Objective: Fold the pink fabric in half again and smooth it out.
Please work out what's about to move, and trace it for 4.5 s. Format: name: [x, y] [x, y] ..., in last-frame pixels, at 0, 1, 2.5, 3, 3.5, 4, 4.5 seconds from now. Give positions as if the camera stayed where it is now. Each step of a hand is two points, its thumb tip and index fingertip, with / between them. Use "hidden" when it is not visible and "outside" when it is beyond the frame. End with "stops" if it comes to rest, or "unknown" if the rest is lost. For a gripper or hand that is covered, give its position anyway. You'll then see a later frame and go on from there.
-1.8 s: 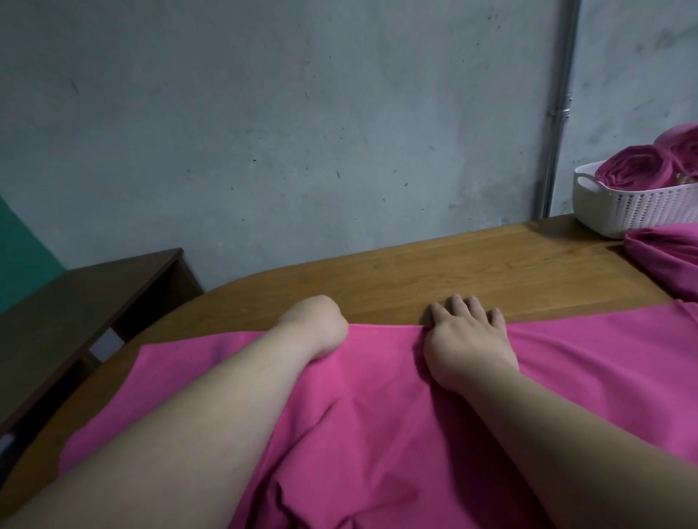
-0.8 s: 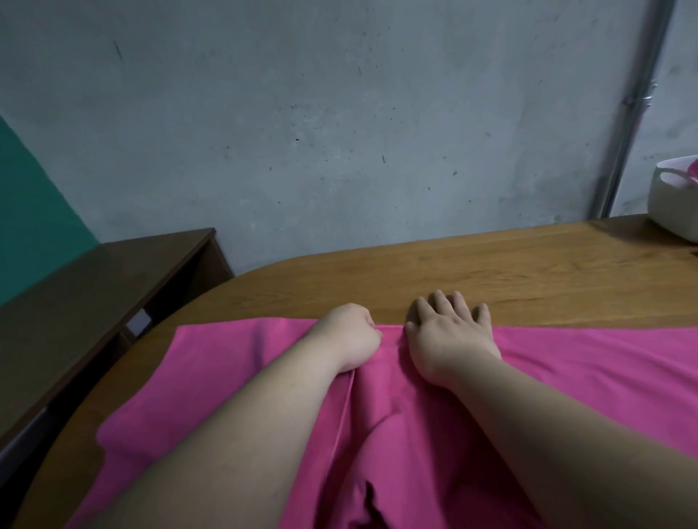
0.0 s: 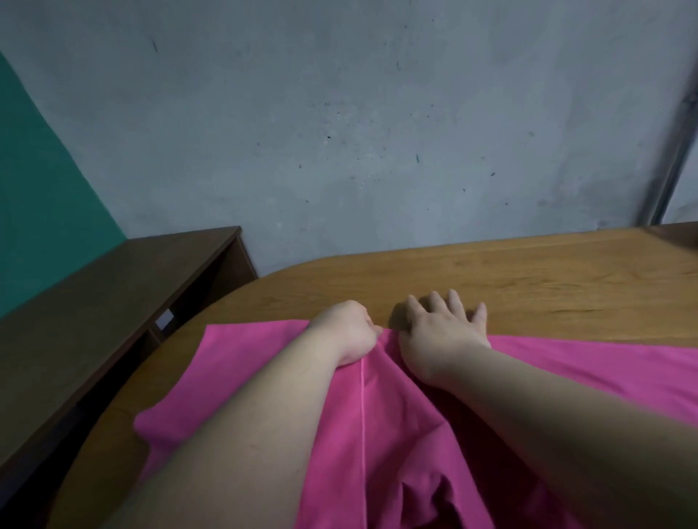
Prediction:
pink fabric with white button: [458, 436] [448, 435] [400, 419] [371, 420] [337, 435] [319, 433] [326, 456]
left hand: [380, 324]/[369, 332] [304, 328]/[313, 333] [225, 329]/[230, 332] [236, 317]/[229, 335] [177, 377]/[172, 404] [155, 444]/[141, 396] [136, 468]/[126, 415]
right hand: [404, 324]/[413, 292] [394, 322]/[395, 308] [333, 315]/[322, 316] [271, 323]/[269, 312] [271, 319]/[269, 310] [270, 319]/[267, 313] [210, 341]/[221, 335]

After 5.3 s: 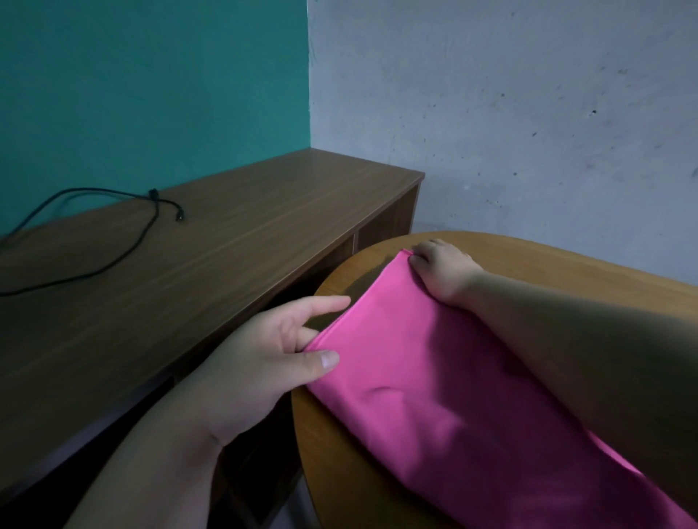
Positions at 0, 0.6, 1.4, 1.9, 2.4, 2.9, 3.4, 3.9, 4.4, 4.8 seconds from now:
pink fabric with white button: [545, 458] [533, 457] [528, 466] [531, 473] outside [685, 528] outside outside outside outside
left hand: [339, 360]/[346, 300] [302, 370]/[303, 322] [266, 353]/[277, 346] [280, 358]/[280, 335] [402, 360]/[393, 322] [482, 444]/[448, 363] [622, 497]/[600, 420] outside outside outside
right hand: [412, 256]/[412, 259] [415, 240]/[418, 260] [400, 244]/[400, 257] [398, 244]/[397, 253] [456, 288]/[461, 283] [496, 329]/[508, 296] outside outside unknown

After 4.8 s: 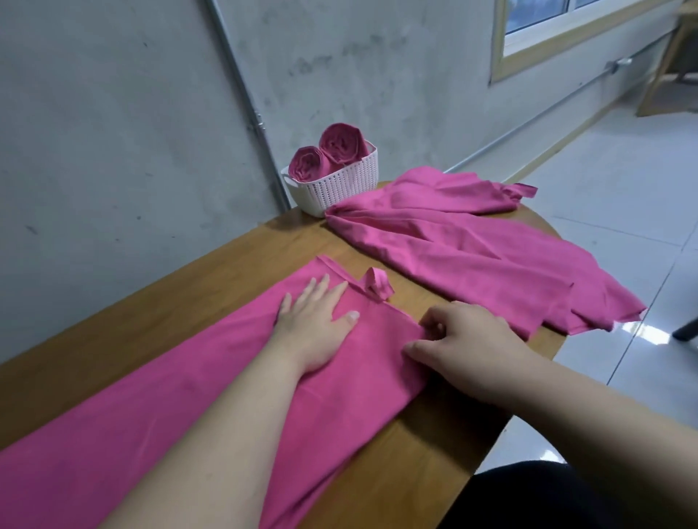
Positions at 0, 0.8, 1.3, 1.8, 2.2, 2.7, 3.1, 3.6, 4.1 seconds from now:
pink fabric with white button: [191, 409] [209, 404] [204, 405] [214, 397] [206, 404] [158, 482] [128, 523] [147, 500] [159, 487]
left hand: [354, 308]/[346, 277] [347, 300]/[346, 278] [353, 306]/[347, 278] [353, 302]/[345, 277] [357, 296]/[347, 273] [388, 379]/[355, 321] [417, 440]/[354, 347] [338, 380]/[296, 335] [299, 384]/[265, 336]
right hand: [402, 340]/[424, 340] [416, 333]/[425, 327] [428, 340]/[419, 307] [437, 332]/[431, 276] [461, 345]/[450, 321] [389, 345]/[384, 344] [394, 371]/[396, 312] [371, 365]/[375, 316] [310, 314]/[325, 277]

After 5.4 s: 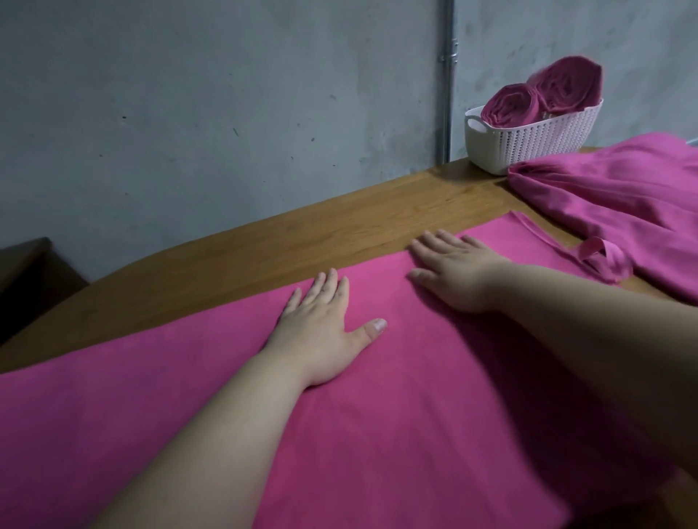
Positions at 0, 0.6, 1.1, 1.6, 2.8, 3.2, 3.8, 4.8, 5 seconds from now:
pink fabric with white button: [322, 404] [310, 415] [324, 429] [323, 438] [297, 443] [279, 431] [258, 442] [231, 466] [230, 461]
left hand: [382, 319]/[344, 272] [356, 369]/[333, 320] [343, 450]/[315, 382] [322, 472]/[297, 402] outside/[69, 524] outside outside outside outside
right hand: [409, 269]/[412, 236] [366, 355]/[374, 301] [388, 428]/[392, 352] [372, 452]/[377, 367] outside/[140, 484] outside/[77, 488] outside/[80, 484] outside/[78, 480] outside/[78, 479]

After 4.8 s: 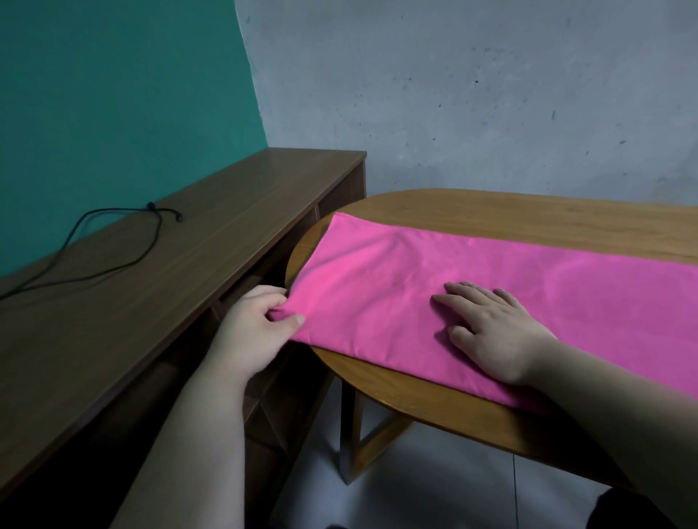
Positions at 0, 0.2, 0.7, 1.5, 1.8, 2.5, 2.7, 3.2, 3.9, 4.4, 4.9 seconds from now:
left hand: [302, 314]/[294, 302] [303, 324]/[301, 307] [298, 312]/[286, 303] [279, 305]/[279, 311] [279, 303]/[279, 310] [282, 299]/[285, 302] [278, 298]/[284, 294] [304, 310]/[301, 293] [307, 308]/[309, 303] [290, 284]/[283, 293] [278, 295]/[272, 274]

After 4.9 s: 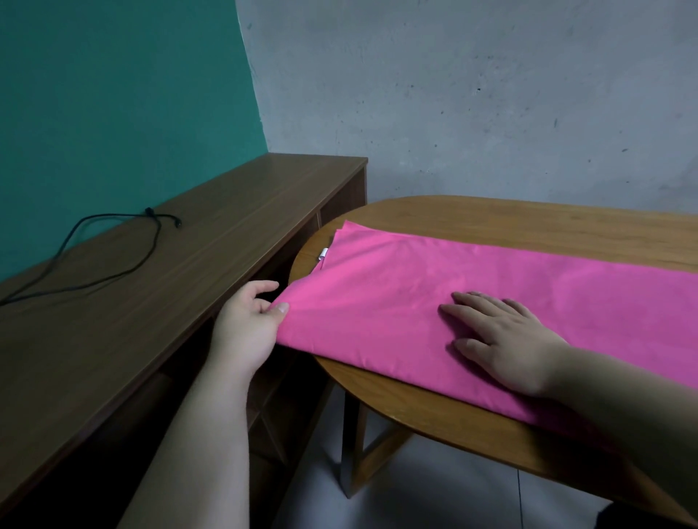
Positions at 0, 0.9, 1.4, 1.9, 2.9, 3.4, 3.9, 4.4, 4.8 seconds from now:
pink fabric with white button: [573, 338] [495, 340] [464, 348] [457, 345] [539, 355] [547, 346] [571, 334] [602, 340] [602, 340]
left hand: [281, 304]/[275, 282] [288, 300]/[289, 289] [291, 299]/[288, 291] [265, 288]/[266, 283] [401, 316]/[395, 283] [516, 324]/[506, 286] [563, 307]/[565, 275] [660, 295]/[628, 260] outside/[656, 285]
right hand: [452, 337]/[440, 299] [354, 248]/[358, 247] [353, 221]/[366, 232] [345, 218]/[358, 230] [423, 298]/[430, 264] [509, 293]/[520, 265] [597, 291]/[592, 261] outside outside

